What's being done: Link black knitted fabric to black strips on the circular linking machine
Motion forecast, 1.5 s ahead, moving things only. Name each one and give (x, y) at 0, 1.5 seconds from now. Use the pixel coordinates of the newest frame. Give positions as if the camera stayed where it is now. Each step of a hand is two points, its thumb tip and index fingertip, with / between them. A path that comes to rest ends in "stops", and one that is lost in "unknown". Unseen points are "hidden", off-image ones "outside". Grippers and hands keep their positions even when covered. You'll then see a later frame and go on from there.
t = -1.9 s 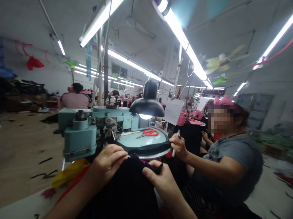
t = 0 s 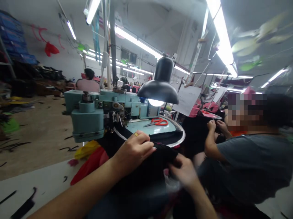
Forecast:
black knitted fabric: (152, 169) (158, 157)
left hand: (154, 147)/(153, 148) (183, 135)/(178, 133)
right hand: (165, 159)/(168, 161) (169, 158)/(167, 153)

